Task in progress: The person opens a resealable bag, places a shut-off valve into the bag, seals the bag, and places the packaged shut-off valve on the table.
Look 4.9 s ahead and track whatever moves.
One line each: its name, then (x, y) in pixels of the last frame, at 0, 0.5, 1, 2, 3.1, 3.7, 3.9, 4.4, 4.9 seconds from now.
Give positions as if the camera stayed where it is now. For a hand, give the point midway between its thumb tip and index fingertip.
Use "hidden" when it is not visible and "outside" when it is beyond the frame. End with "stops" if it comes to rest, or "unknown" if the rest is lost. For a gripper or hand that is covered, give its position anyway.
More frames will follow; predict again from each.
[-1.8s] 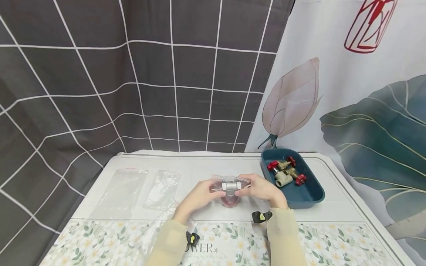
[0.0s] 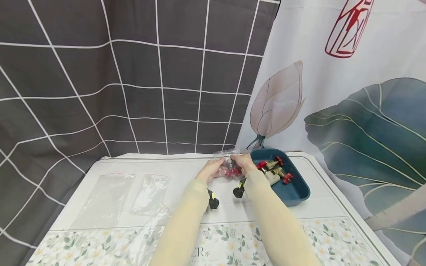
clear resealable bag: (150, 236) (150, 236) (150, 236) (150, 236) (157, 229) (168, 216) (178, 207) (193, 195) (199, 194)
left hand: (228, 161) (224, 163) (221, 163) (187, 186) (167, 211) (179, 195) (184, 190) (194, 177) (206, 178)
right hand: (235, 158) (238, 163) (239, 155) (210, 167) (184, 197) (187, 196) (192, 192) (206, 183) (210, 177)

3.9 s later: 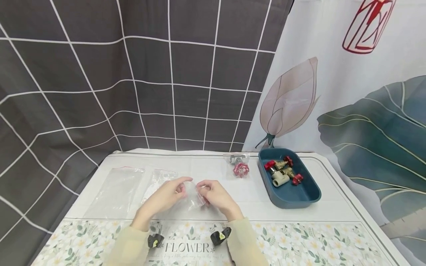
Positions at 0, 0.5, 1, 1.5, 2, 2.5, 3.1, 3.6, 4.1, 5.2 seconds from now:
clear resealable bag: (185, 203) (200, 192) (205, 191) (207, 190) (214, 194) (216, 196) (212, 193) stops
left hand: (191, 187) (202, 174) (214, 175) (211, 180) (204, 184) (208, 189) (210, 178) stops
right hand: (199, 189) (213, 181) (218, 175) (220, 176) (228, 175) (231, 176) (227, 179) (226, 179) (232, 175) (288, 164)

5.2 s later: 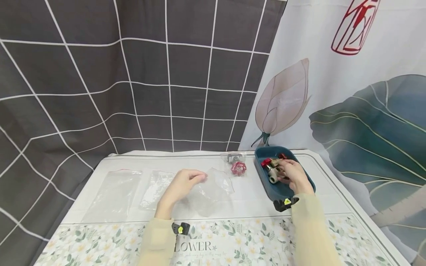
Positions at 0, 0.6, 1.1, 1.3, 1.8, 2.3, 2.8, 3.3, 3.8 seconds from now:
beige valve with red handwheel: (272, 171) (273, 172) (270, 170) (269, 167) (268, 162) (267, 160) (266, 150) (259, 149) (245, 163)
right hand: (284, 161) (290, 170) (285, 174) (280, 171) (278, 163) (277, 159) (280, 148) (271, 146) (253, 158)

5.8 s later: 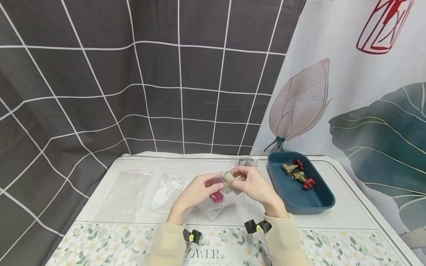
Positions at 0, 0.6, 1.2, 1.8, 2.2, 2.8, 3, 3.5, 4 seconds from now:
clear resealable bag: (214, 198) (215, 197) (218, 196) (223, 193) (227, 195) stops
beige valve with red handwheel: (226, 187) (222, 187) (221, 193) (222, 195) (227, 197) (227, 198) stops
left hand: (227, 185) (227, 180) (224, 177) (219, 174) (220, 183) stops
right hand: (231, 181) (228, 180) (237, 175) (240, 186) (244, 186) (246, 187) (242, 185) (225, 179) (218, 183)

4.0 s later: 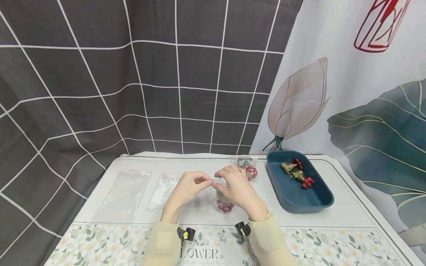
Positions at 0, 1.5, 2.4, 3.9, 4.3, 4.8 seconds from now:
right hand: (216, 183) (218, 184) (218, 184) (226, 188) stops

